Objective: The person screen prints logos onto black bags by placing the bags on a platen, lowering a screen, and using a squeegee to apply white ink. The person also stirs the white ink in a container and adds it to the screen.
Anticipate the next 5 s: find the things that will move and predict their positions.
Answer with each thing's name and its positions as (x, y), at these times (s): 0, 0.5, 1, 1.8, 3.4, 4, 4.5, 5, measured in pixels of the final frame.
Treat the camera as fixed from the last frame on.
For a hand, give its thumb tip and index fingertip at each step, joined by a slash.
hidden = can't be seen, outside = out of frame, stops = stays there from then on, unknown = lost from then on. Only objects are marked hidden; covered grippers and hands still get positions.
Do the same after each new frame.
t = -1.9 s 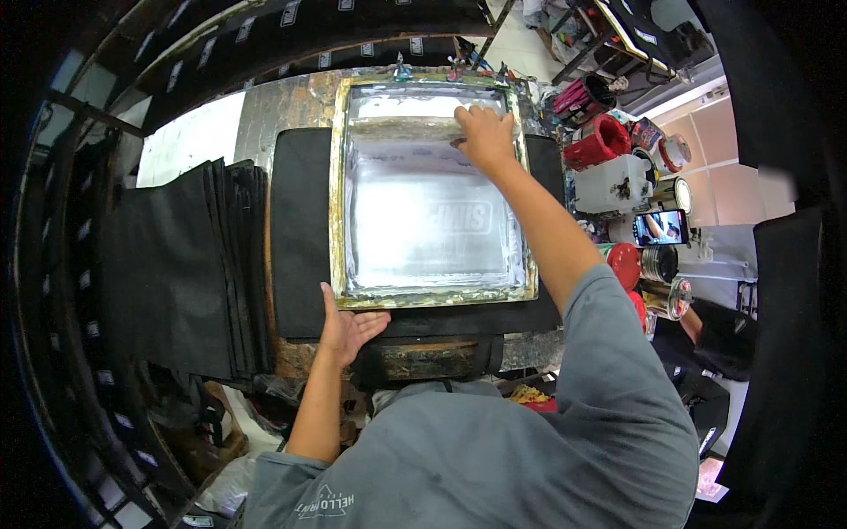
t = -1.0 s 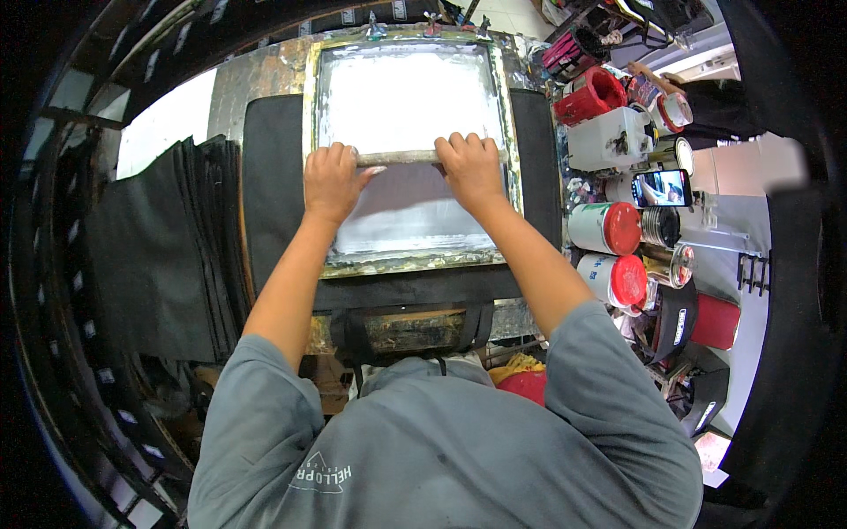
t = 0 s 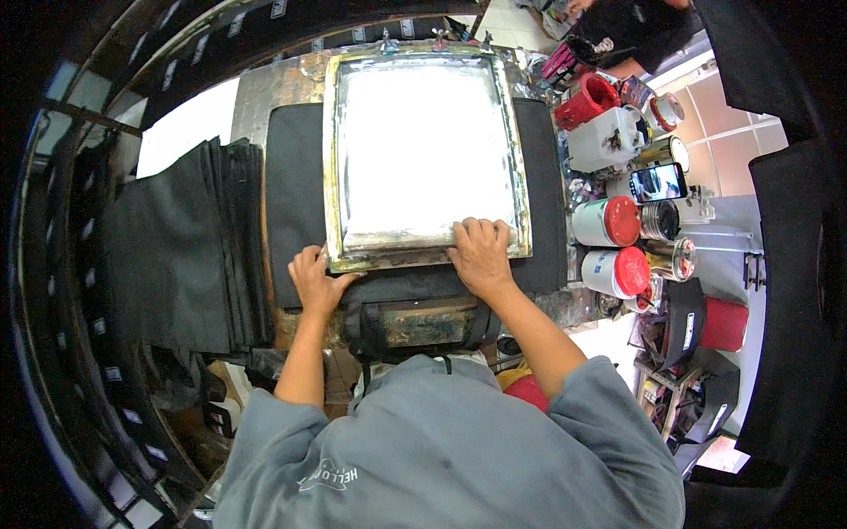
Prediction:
wooden screen printing frame: (425, 156) (424, 109) (395, 83) (377, 76) (418, 82) (423, 150) stops
wooden squeegee: (416, 241) (413, 109) (393, 38) (391, 46) (394, 40) (422, 207) (414, 115) (413, 135)
black tote bag: (296, 198) (296, 198) (413, 203) (293, 235) (165, 157) (165, 157) hidden hidden
black tote bag: (169, 251) (169, 251) (169, 251) (169, 251) (418, 206) (300, 194) stops
left hand: (354, 274)/(330, 252) (318, 196)/(264, 160) (285, 250)/(268, 248) (111, 222)/(104, 214) (443, 275)/(430, 229) (299, 256)/(348, 248) (340, 239)/(353, 267) (388, 144)/(371, 133)
right hand: (450, 251)/(455, 229) (459, 118)/(509, 100) (452, 38)/(508, 33) (462, 37)/(509, 35) (443, 43)/(505, 38) (468, 216)/(468, 184) (451, 129)/(450, 105) (453, 140)/(449, 129)

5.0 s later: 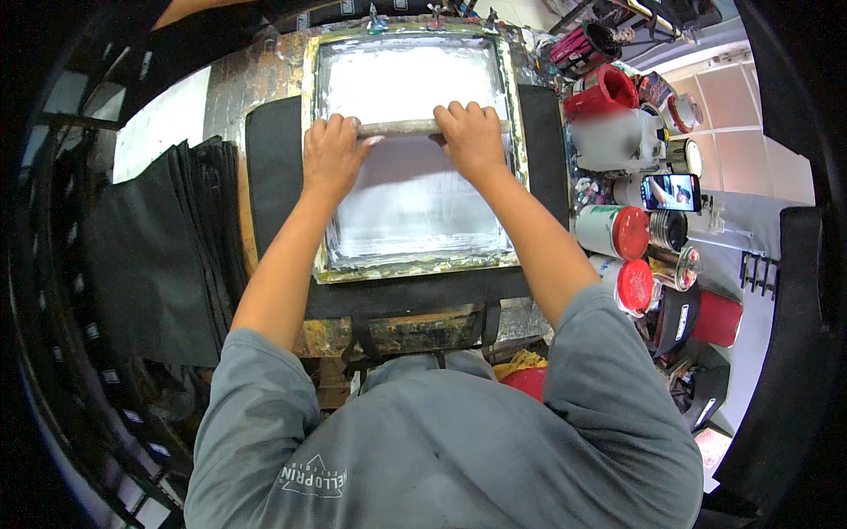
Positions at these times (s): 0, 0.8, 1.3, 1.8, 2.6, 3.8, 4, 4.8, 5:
wooden screen printing frame: (416, 156) (416, 156) (418, 136) (415, 68) (391, 70) (350, 50) (339, 59) (413, 51) (406, 44)
wooden squeegee: (402, 128) (408, 239) (409, 234) (378, 22) (384, 30) (389, 27) (354, 26) (403, 18) (401, 4)
black tote bag: (274, 185) (274, 185) (274, 185) (415, 197) (238, 243) (225, 208) (224, 203) (202, 244) (179, 212)
left hand: (374, 140)/(354, 127) (363, 274)/(311, 235) (313, 263)/(278, 229) (296, 268)/(255, 263) (65, 294)/(63, 280) unknown
right hand: (447, 133)/(443, 121) (454, 246)/(454, 223) (449, 244)/(482, 210) (457, 24)/(544, 27) (463, 39)/(531, 32) (421, 52)/(493, 34) (415, 41)/(486, 24) (503, 22)/(560, 20) (503, 10)/(561, 14)

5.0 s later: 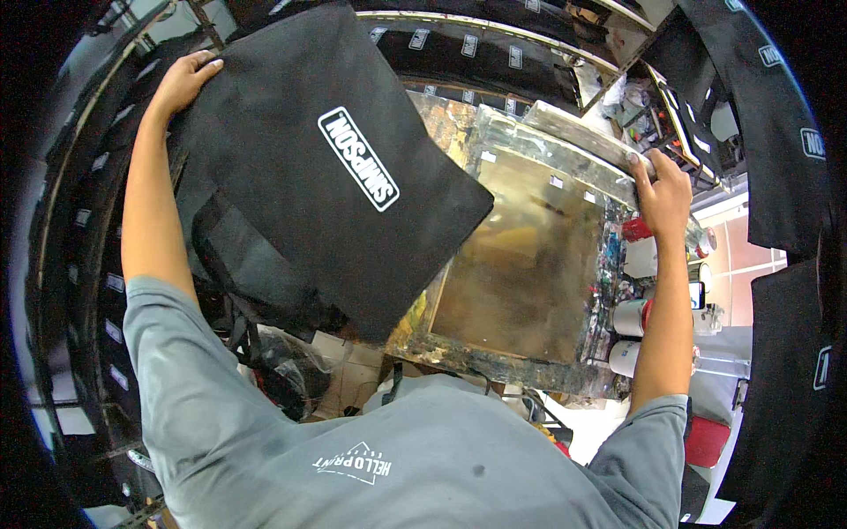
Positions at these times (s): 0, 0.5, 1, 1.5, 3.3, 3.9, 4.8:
wooden screen printing frame: (556, 153) (554, 159) (558, 162) (572, 141) hidden (558, 159) (542, 240)
wooden squeegee: (585, 135) (585, 141) (590, 142) (603, 129) hidden (584, 137) (522, 293)
black tote bag: (328, 179) (348, 184) (360, 177) stops
left hand: (219, 62)/(212, 56) (226, 107)/(218, 100) (294, 125)/(287, 116) (413, 382)/(405, 382) (484, 326)/(469, 297) (447, 351)/(444, 312) (475, 268)/(471, 277)

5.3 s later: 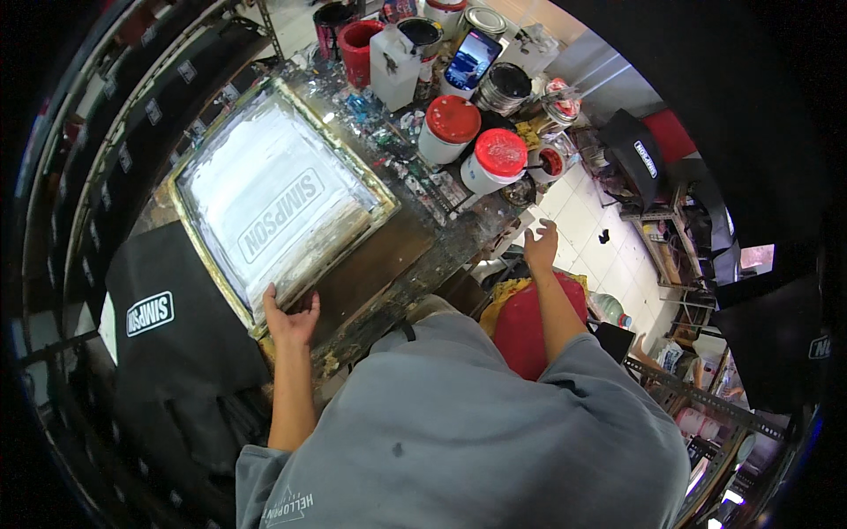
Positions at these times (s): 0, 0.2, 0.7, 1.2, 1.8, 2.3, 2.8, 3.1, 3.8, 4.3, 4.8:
roll of tape: (545, 163) (545, 163) (565, 172) (399, 230) (389, 234) stops
red plastic lid: (502, 151) (502, 151) (502, 151) (502, 151) (502, 151) (494, 147) (576, 124) (513, 231) (476, 230) stops
white ink tub: (487, 169) (487, 169) (487, 169) (487, 169) (487, 169) (487, 169) (487, 169) (487, 169) (492, 162) (499, 185) (346, 309)
thin ink spatula: hidden hidden hidden hidden hidden hidden (527, 167) (527, 167) (527, 167) (548, 183) (379, 279)
left hand: (269, 284)/(286, 284) (269, 283)/(287, 284) (270, 285)/(290, 289) (266, 280)/(288, 286) (285, 303)/(321, 301) (333, 327)/(341, 334) (331, 327)/(337, 334) (327, 325)/(335, 334) (333, 333)/(339, 341) (386, 335)/(364, 308) (379, 318)/(314, 284)
right hand: (527, 225)/(539, 221) (536, 198)/(557, 185) (549, 187)/(562, 178) (409, 258)/(409, 242) (487, 184)/(544, 172) (481, 164)/(511, 122) (579, 110)/(567, 112) (531, 210)/(512, 205) (472, 166)/(524, 157) (481, 201)/(530, 172) (349, 350)/(365, 266)

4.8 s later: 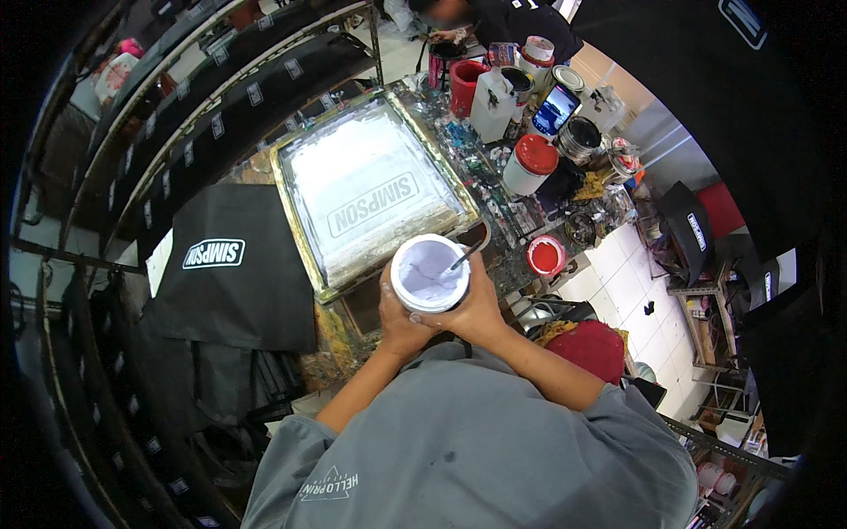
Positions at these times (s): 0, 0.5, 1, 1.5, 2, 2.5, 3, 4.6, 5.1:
white ink tub: (430, 275) (367, 250) (359, 210) (350, 203) (337, 194) (332, 189) (327, 186) (359, 110) (356, 107)
thin ink spatula: (464, 257) (394, 233) (371, 161) (378, 189) (348, 159) (342, 173) (362, 171) (395, 112) (389, 112)
left hand: (449, 302)/(400, 257) (392, 284)/(333, 242) (375, 254)/(322, 206) (366, 247)/(323, 196) (363, 236)/(317, 186) (359, 236)/(313, 183) (352, 230)/(310, 177) (334, 135)/(354, 98) (330, 131)/(348, 96)
right hand: (419, 318)/(451, 249) (421, 240)/(415, 229) (390, 180)/(386, 178) (395, 197)/(395, 192) (372, 178)/(373, 171) (367, 187)/(368, 179) (382, 177)/(386, 172) (396, 119)/(401, 120) (394, 123)/(398, 126)

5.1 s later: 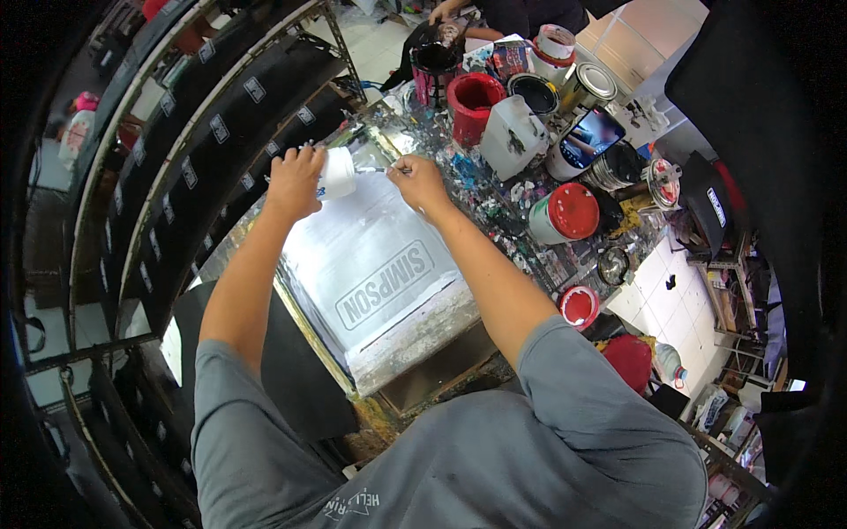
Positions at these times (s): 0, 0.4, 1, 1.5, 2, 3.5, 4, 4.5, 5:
white ink tub: (333, 173) (336, 188) (328, 174) (336, 180) (324, 182) (336, 174) (331, 172) (320, 173) (316, 176)
thin ink spatula: (377, 169) (379, 181) (391, 169) (368, 183) (366, 194) (381, 177) (370, 186) (366, 182) (363, 181)
left hand: (311, 202)/(321, 152) (308, 206)/(327, 160) (305, 198)/(318, 148) (315, 200)/(325, 150) (301, 204)/(314, 154) (309, 170)/(336, 143) (311, 167)/(338, 143) (288, 187)/(315, 143) (282, 191)/(312, 143)
right hand: (386, 179)/(393, 180) (385, 185)/(392, 185) (386, 173)/(393, 173) (357, 187)/(364, 189) (369, 199)/(374, 200) (387, 180)/(390, 182) (375, 188)/(380, 190) (372, 189)/(379, 190) (368, 188)/(373, 187)

